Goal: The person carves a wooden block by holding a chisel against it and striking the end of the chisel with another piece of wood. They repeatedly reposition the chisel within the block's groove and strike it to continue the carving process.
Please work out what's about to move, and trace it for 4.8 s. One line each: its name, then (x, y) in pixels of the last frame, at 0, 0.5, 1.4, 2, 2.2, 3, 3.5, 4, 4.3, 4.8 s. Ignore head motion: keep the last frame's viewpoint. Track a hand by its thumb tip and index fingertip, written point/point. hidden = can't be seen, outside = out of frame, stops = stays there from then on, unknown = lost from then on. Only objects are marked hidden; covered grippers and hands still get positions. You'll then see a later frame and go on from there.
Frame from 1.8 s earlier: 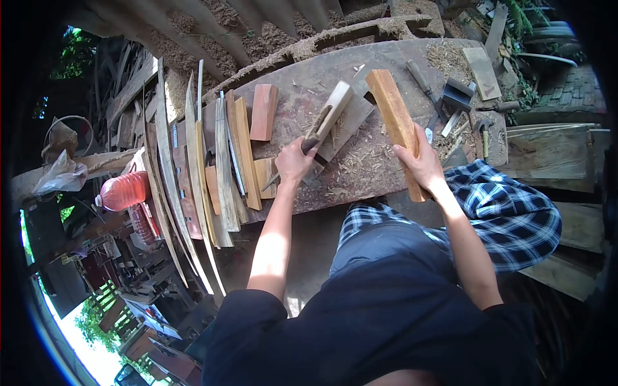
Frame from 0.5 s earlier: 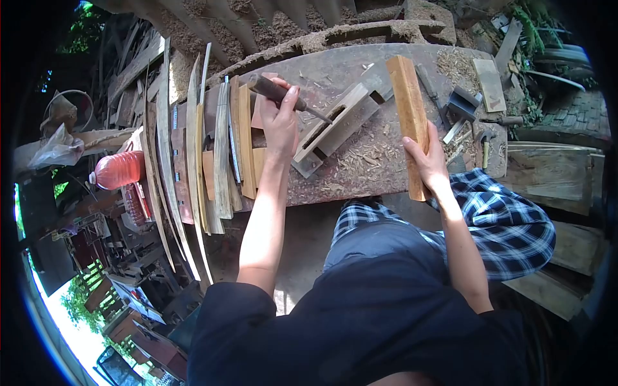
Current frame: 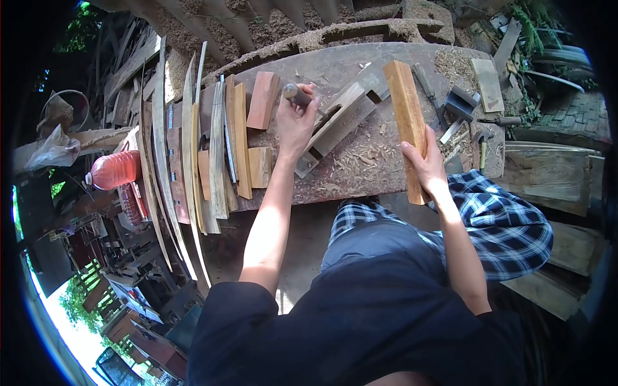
wood-handled chisel: (304, 101) (304, 102) (324, 102) (325, 105) (325, 104) (306, 100) (288, 118) (290, 118) (289, 121) (289, 126)
long orange-brown wooden mallet stick: (409, 128) (407, 127) (403, 116) (399, 106) (394, 111) (376, 93) (374, 113) (351, 91) (308, 111) (370, 112)
pale wooden block with carved groove: (334, 121) (334, 121) (334, 121) (334, 121) (334, 121) (334, 121) (334, 121) (334, 121) (334, 121) (315, 119)
left hand: (318, 99)/(311, 93) (310, 109)/(309, 94) (331, 109)/(331, 95) (331, 112)/(332, 96) (332, 111)/(333, 95) (319, 106)/(314, 95) (301, 119)/(292, 112) (306, 123)/(298, 112) (307, 123)/(304, 110) (303, 128)/(301, 116)
right hand: (403, 144)/(418, 125) (401, 142)/(417, 123) (398, 135)/(417, 110) (394, 127)/(412, 98) (391, 131)/(408, 101) (375, 132)/(392, 88) (375, 144)/(391, 106) (356, 144)/(372, 89) (335, 159)/(339, 99) (368, 139)/(385, 105)

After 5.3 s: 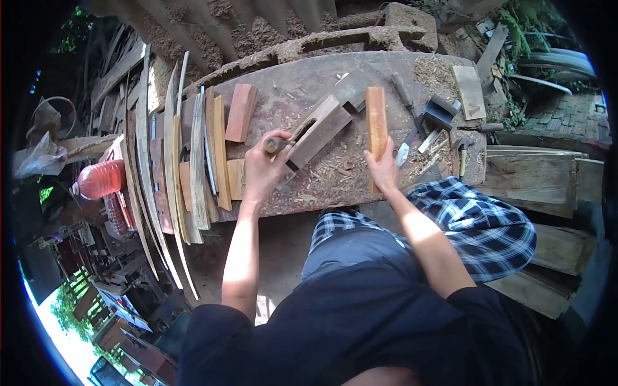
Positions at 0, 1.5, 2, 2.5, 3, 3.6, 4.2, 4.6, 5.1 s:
wood-handled chisel: (277, 145) (309, 118) (231, 143) (244, 147) (228, 152) (234, 138) (238, 139) (244, 137) (255, 145)
long orange-brown wooden mallet stick: (377, 135) (372, 131) (378, 137) (380, 150) (379, 142) (338, 133) (302, 123) (300, 120) (255, 127)
pale wooden block with carved groove: (315, 131) (291, 149) stops
left hand: (288, 148)/(287, 137) (331, 103)/(328, 103) (242, 120)/(241, 132) (184, 147)/(206, 144) (201, 124)/(209, 136) (240, 117)/(242, 129) (246, 119)/(246, 130) (252, 118)/(251, 128) (269, 133)/(261, 135)
right hand: (367, 152)/(388, 136) (345, 142)/(335, 118) (372, 161)/(392, 134) (381, 157)/(373, 154) (381, 149)/(371, 155) (333, 171)/(345, 141) (302, 178)/(318, 129) (302, 176)/(319, 124) (287, 185)/(285, 120)

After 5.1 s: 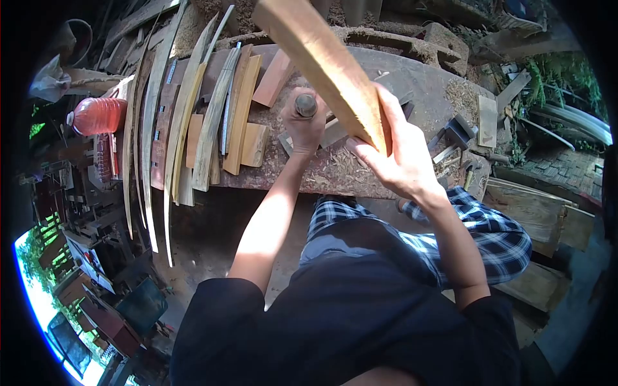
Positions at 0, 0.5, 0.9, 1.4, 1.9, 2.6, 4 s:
wood-handled chisel: (305, 106) (298, 108) (292, 110) (294, 106) (298, 102) (317, 91) (313, 109)
long orange-brown wooden mallet stick: (338, 82) (326, 112) (369, 122) (371, 125) (370, 124) (370, 125) (331, 86)
left hand: (324, 98)/(315, 98) (329, 106)/(322, 102) (312, 95)/(308, 102) (316, 91)/(310, 100) (322, 89)/(316, 97) (340, 84)/(332, 92) (336, 103)/(331, 96)
right hand: (354, 148)/(371, 86) (358, 168)/(368, 103) (367, 149)/(385, 119) (372, 155)/(390, 126) (372, 155)/(391, 126) (372, 156)/(391, 127) (355, 149)/(368, 84)

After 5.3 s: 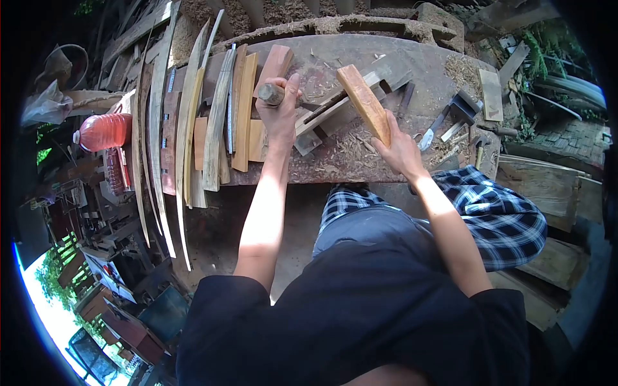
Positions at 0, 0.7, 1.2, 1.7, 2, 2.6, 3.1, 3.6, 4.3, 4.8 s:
wood-handled chisel: (280, 96) (283, 95) (290, 91) (287, 89) (290, 90) (281, 90) (286, 87) (285, 87) (296, 87) (293, 104)
left hand: (296, 78)/(289, 86) (301, 75)/(296, 86) (308, 72)/(302, 83) (306, 70)/(300, 81) (308, 71)/(303, 82) (297, 70)/(292, 81) (304, 70)/(299, 79) (305, 68)/(299, 79) (315, 70)/(308, 81) (314, 88)/(308, 97)

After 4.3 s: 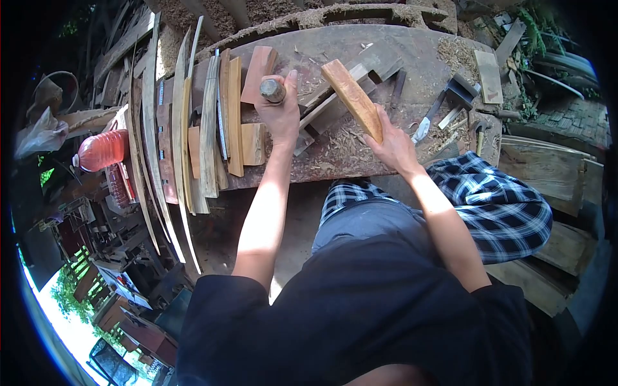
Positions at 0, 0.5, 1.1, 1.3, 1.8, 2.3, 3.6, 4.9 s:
wood-handled chisel: (274, 94) (274, 110) (278, 98) (284, 95) (283, 105) hidden hidden (256, 118)
long orange-brown wooden mallet stick: (356, 103) (357, 103) (355, 104) (357, 99) (297, 79) (283, 115) (266, 88) (361, 106)
left hand: (292, 73)/(287, 85) (294, 91)/(288, 101) (298, 80)/(291, 91) (304, 80)/(297, 91) (303, 96)/(296, 89) (298, 100)/(291, 94) (309, 104)/(301, 102) (259, 99)/(257, 106)
right hand: (367, 137)/(380, 102) (369, 137)/(379, 101) (367, 138)/(379, 102) (363, 130)/(378, 95) (343, 137)/(326, 70) (323, 156)/(309, 84) (334, 162)/(333, 85) (373, 139)/(384, 103)

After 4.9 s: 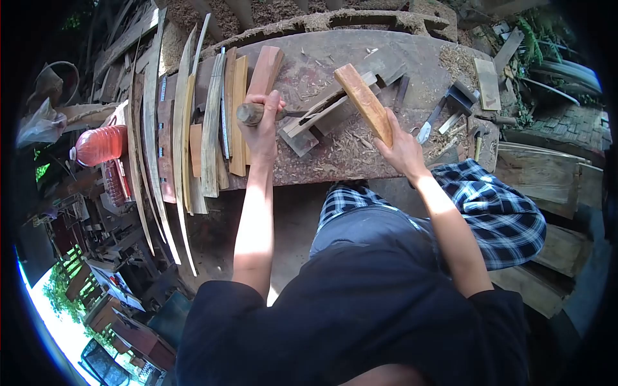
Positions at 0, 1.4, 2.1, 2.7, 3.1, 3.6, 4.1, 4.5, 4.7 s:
wood-handled chisel: (267, 114) (287, 107) (281, 120) (281, 107) (295, 100) (294, 103) (290, 99) (292, 96) (291, 90)
long orange-brown wooden mallet stick: (368, 108) (366, 97) (344, 85) (365, 107) (366, 104) (361, 80) (366, 102) stops
left hand: (272, 95)/(269, 102) (309, 90)/(301, 102) (300, 102)/(294, 111) (306, 88)/(299, 99) (321, 86)/(312, 94) (316, 84)/(309, 95) (311, 80)/(302, 89) (310, 73)/(304, 85) (310, 67)/(302, 79)
right hand: (378, 141)/(390, 106) (370, 131)/(386, 94) (359, 130)/(371, 82) (376, 140)/(387, 106) (374, 137)/(387, 104) (366, 113)/(381, 75) (374, 134)/(387, 102) stops

